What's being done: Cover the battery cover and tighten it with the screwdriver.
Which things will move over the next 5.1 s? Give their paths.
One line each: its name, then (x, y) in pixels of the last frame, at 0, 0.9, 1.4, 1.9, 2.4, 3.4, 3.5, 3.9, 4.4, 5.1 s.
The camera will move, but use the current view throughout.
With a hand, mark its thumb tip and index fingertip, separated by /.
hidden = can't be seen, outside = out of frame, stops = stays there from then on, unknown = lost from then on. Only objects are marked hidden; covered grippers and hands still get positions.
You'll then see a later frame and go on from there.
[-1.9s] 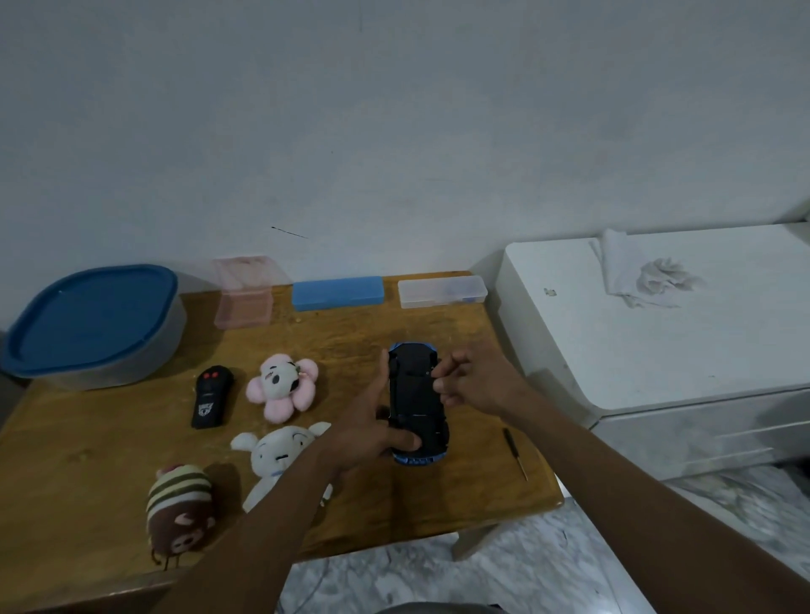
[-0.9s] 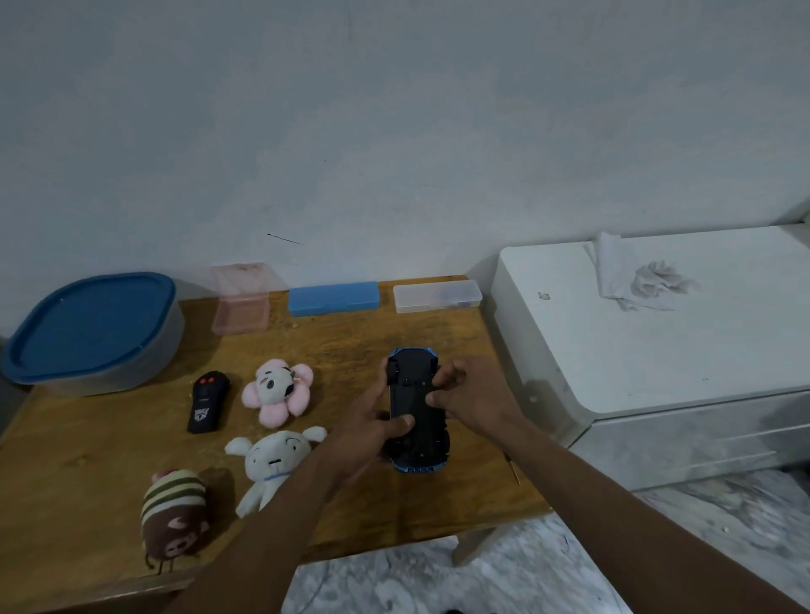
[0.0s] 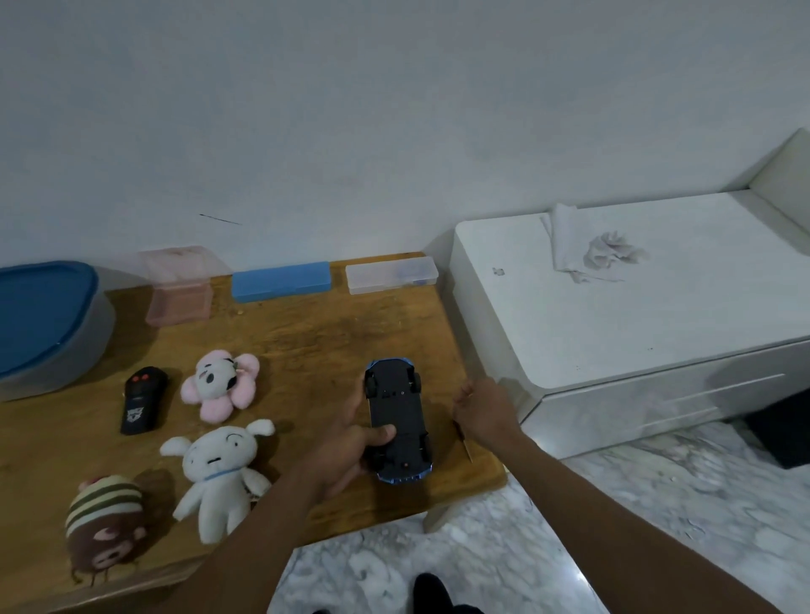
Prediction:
blue toy car: (396, 420) (389, 371) (381, 356) (374, 354) (373, 359) (375, 367) stops
small black screwdriver: (462, 437) (440, 292) (398, 292) (382, 297) (377, 303) (388, 309) (389, 309) (388, 312) (384, 303) (375, 304)
left hand: (395, 435)/(377, 376) (389, 382)/(364, 326) (380, 360)/(361, 305) (370, 360)/(349, 302) (370, 365)/(349, 306) (373, 375)/(347, 312) stops
right hand: (458, 407)/(456, 405) (434, 290)/(438, 271) (408, 281)/(407, 269) (395, 283)/(393, 270) (392, 285)/(388, 270) (377, 287)/(371, 273) (381, 285)/(377, 271) (375, 288)/(366, 273) stops

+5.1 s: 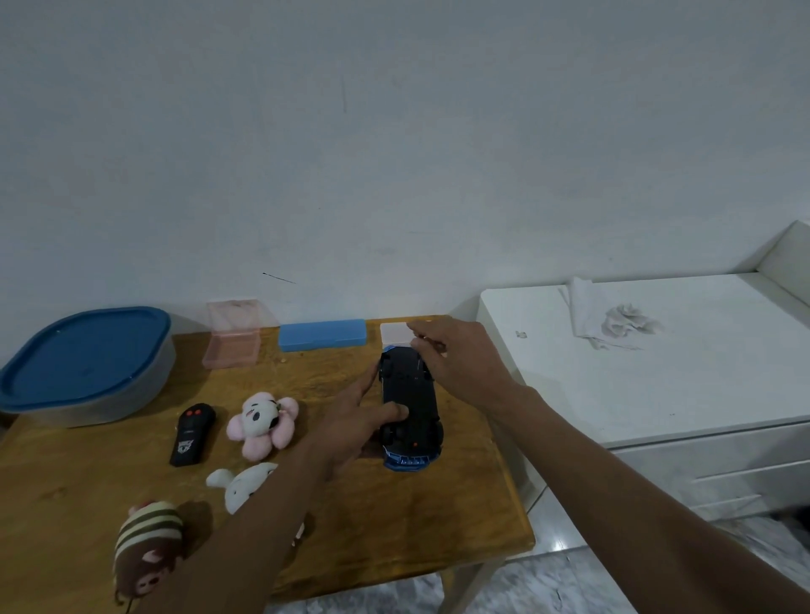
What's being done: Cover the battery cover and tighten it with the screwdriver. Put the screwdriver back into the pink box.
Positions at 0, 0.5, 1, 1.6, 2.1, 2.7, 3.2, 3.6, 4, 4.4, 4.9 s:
blue toy car: (410, 408) (413, 410) (408, 412) (412, 418) (427, 462) (426, 475) (432, 477) (412, 481) (403, 485) (404, 487) (412, 481)
small black screwdriver: (428, 342) hidden hidden hidden (476, 400) (483, 452) (491, 448) (488, 451) (496, 450) (492, 445) (381, 375)
left hand: (407, 412)/(386, 357) (410, 414)/(387, 360) (406, 416)/(384, 362) (411, 421)/(392, 367) (431, 470)/(407, 413) (445, 482)/(436, 468) (427, 457)/(452, 457) (453, 466)/(429, 473) (439, 471)/(377, 463) (444, 445)/(372, 463) (316, 393)/(292, 366)
right hand: (415, 334)/(410, 322) (413, 337)/(407, 317) (415, 344)/(408, 317) (418, 348)/(412, 324) (463, 405)/(476, 378) (471, 452)/(477, 443) (476, 447)/(484, 437) (471, 448)/(480, 438) (479, 449)/(487, 440) (476, 443)/(483, 432) (376, 380)/(378, 379)

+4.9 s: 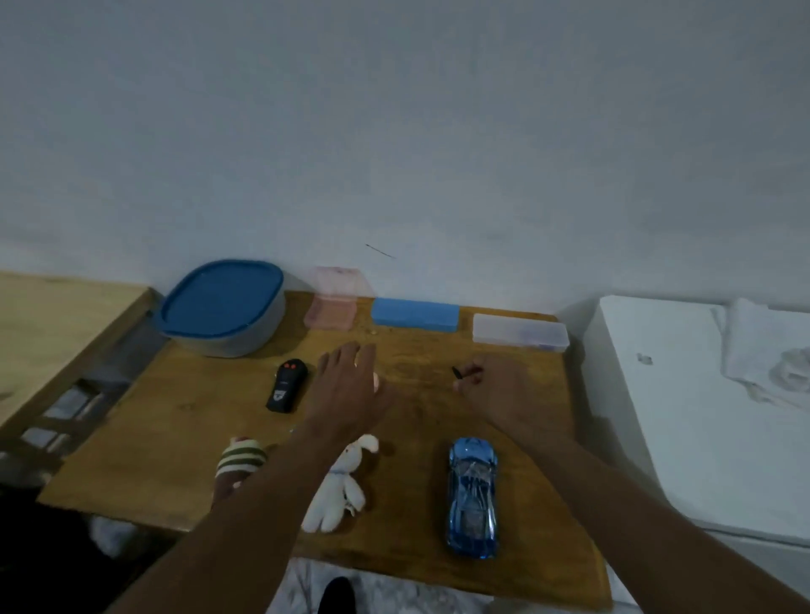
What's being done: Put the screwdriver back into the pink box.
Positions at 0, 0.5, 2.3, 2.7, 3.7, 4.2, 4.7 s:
small black screwdriver: (461, 375) (359, 303) (328, 303) stops
left hand: (391, 378)/(373, 346) (325, 316)/(323, 296) (306, 308)/(312, 298) (312, 311)/(310, 305) (298, 314)/(308, 318) (301, 313)/(307, 303) (269, 302)/(265, 303)
right hand: (454, 379)/(456, 377) (361, 302)/(355, 299) (350, 287)/(360, 282) (348, 292)/(347, 288) (345, 314)/(344, 317) (340, 310)/(342, 306) (315, 304)/(326, 298)

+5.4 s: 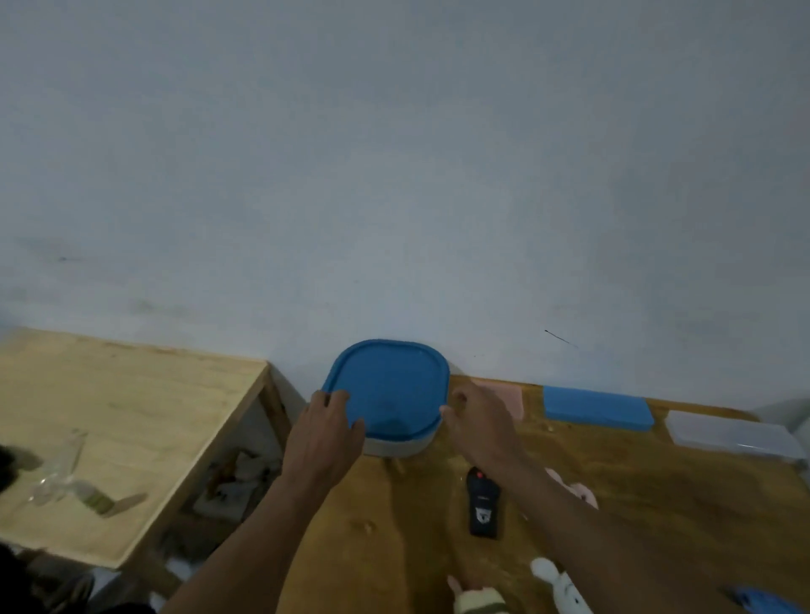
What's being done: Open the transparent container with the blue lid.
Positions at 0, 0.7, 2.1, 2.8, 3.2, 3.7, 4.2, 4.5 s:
blue container lid: (386, 387) (382, 388) (384, 393) (386, 392) (385, 387) (377, 381) (365, 392) (360, 462)
left hand: (362, 410)/(347, 386) (357, 378)/(338, 353) (361, 389)/(332, 362) (363, 387)/(336, 356) (361, 386)/(336, 355) (355, 379)/(334, 343) (337, 390)/(323, 348) (319, 476)/(316, 405)
right hand: (442, 401)/(449, 398) (410, 376)/(433, 375) (410, 390)/(428, 379) (405, 377)/(441, 363) (406, 370)/(439, 345) (416, 366)/(430, 339) (414, 386)/(425, 364) (419, 451)/(435, 418)

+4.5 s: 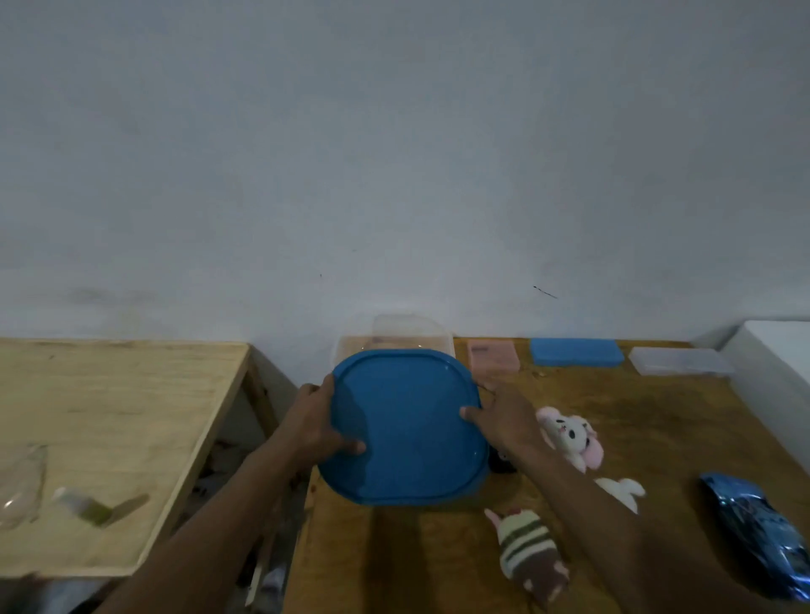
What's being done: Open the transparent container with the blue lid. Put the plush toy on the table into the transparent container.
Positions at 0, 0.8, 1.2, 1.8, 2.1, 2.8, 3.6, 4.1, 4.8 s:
blue container lid: (404, 427) (385, 522) (385, 523) (373, 504) stops
black remote control: (501, 460) (501, 460) (501, 460) (501, 460) (501, 460) (500, 429) (488, 421) (455, 344) (365, 338)
pink flower plush toy: (570, 438) (570, 438) (570, 438) (570, 438) (570, 438) (548, 438) (543, 441) (519, 363) (415, 351)
left hand: (366, 446)/(343, 379) (339, 557)/(309, 497) (341, 552)/(304, 483) (369, 512)/(344, 453) (456, 458)/(450, 409) (546, 449)/(535, 413) (516, 433)/(512, 406) (480, 366)/(482, 333) (377, 355)/(381, 327)
right hand: (460, 407)/(466, 375) (442, 511)/(447, 502) (441, 512)/(446, 503) (458, 469)/(467, 454) (512, 434)/(518, 415) (566, 448)/(552, 410) (551, 446)/(536, 417) (528, 375)/(518, 346) (410, 354)/(404, 327)

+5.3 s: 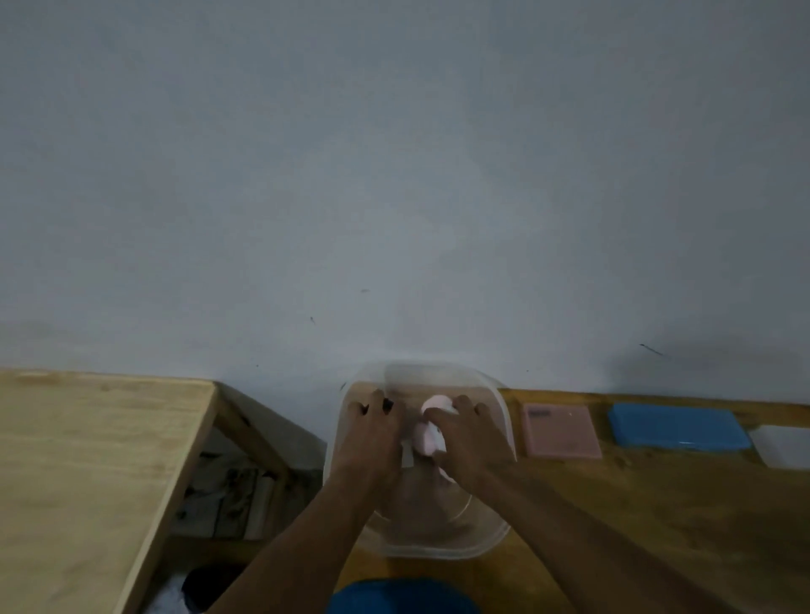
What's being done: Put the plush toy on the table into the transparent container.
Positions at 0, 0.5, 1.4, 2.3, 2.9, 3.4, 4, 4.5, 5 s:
black remote control: (383, 410) (387, 411) (380, 428) stops
white dog plush toy: outside outside outside outside outside outside (475, 503) (442, 469) (434, 482)
brown striped plush toy: outside outside outside outside outside outside (390, 483) (387, 450) (392, 470)
left hand: (398, 433)/(400, 397) (413, 439)/(404, 393) (575, 594)/(547, 510) outside outside outside (407, 528)/(398, 439) (409, 480)/(395, 422) (403, 485)/(392, 419)
right hand: (430, 448)/(423, 408) (420, 448)/(420, 401) (633, 590)/(625, 525) outside outside outside/(670, 605) (455, 512)/(478, 428) (425, 483)/(436, 410) (434, 485)/(429, 439)

